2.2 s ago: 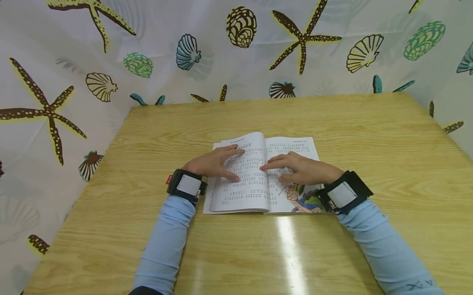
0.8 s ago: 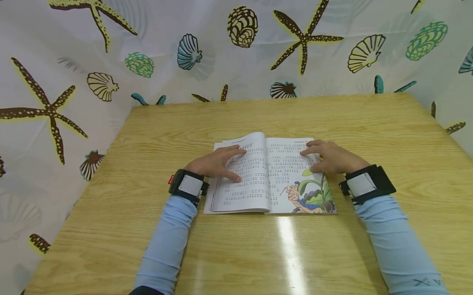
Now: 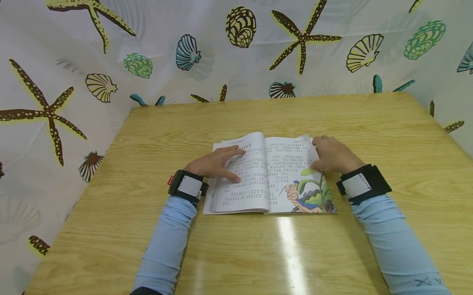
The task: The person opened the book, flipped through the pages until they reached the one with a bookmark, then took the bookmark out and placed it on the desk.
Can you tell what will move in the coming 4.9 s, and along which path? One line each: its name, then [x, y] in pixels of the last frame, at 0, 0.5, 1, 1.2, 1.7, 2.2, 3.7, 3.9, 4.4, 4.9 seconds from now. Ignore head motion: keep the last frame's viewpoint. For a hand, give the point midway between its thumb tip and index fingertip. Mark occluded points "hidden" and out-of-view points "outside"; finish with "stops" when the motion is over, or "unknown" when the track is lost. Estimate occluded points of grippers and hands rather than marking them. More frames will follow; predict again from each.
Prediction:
right hand: [309, 157] [310, 150] [310, 149] [297, 145] [270, 153] [262, 173] [264, 173] [265, 171] [295, 164] [295, 165]

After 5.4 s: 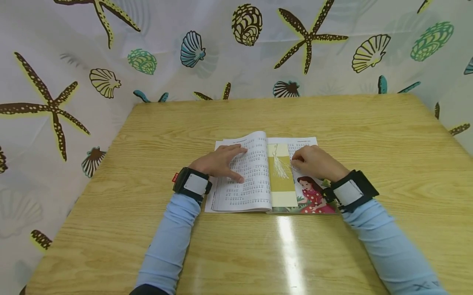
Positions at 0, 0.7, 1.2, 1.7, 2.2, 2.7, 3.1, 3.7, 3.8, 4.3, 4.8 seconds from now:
yellow bookmark with tassel: [281, 174] [280, 173] [281, 173] [310, 167] [333, 165] [352, 167] [357, 169] [356, 159] stops
right hand: [289, 162] [287, 166] [287, 166] [314, 160] [336, 160] [354, 164] [360, 166] unknown

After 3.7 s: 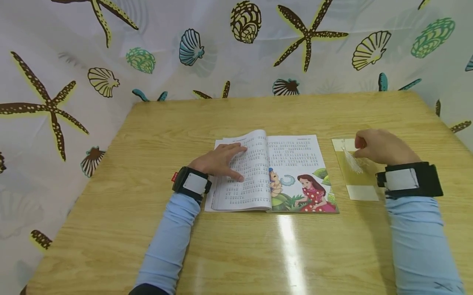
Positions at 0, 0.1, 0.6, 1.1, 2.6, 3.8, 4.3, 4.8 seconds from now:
illustrated children's book: [269, 173] [269, 173] [269, 173] [269, 173] [269, 173] [271, 170] [289, 169] [301, 167]

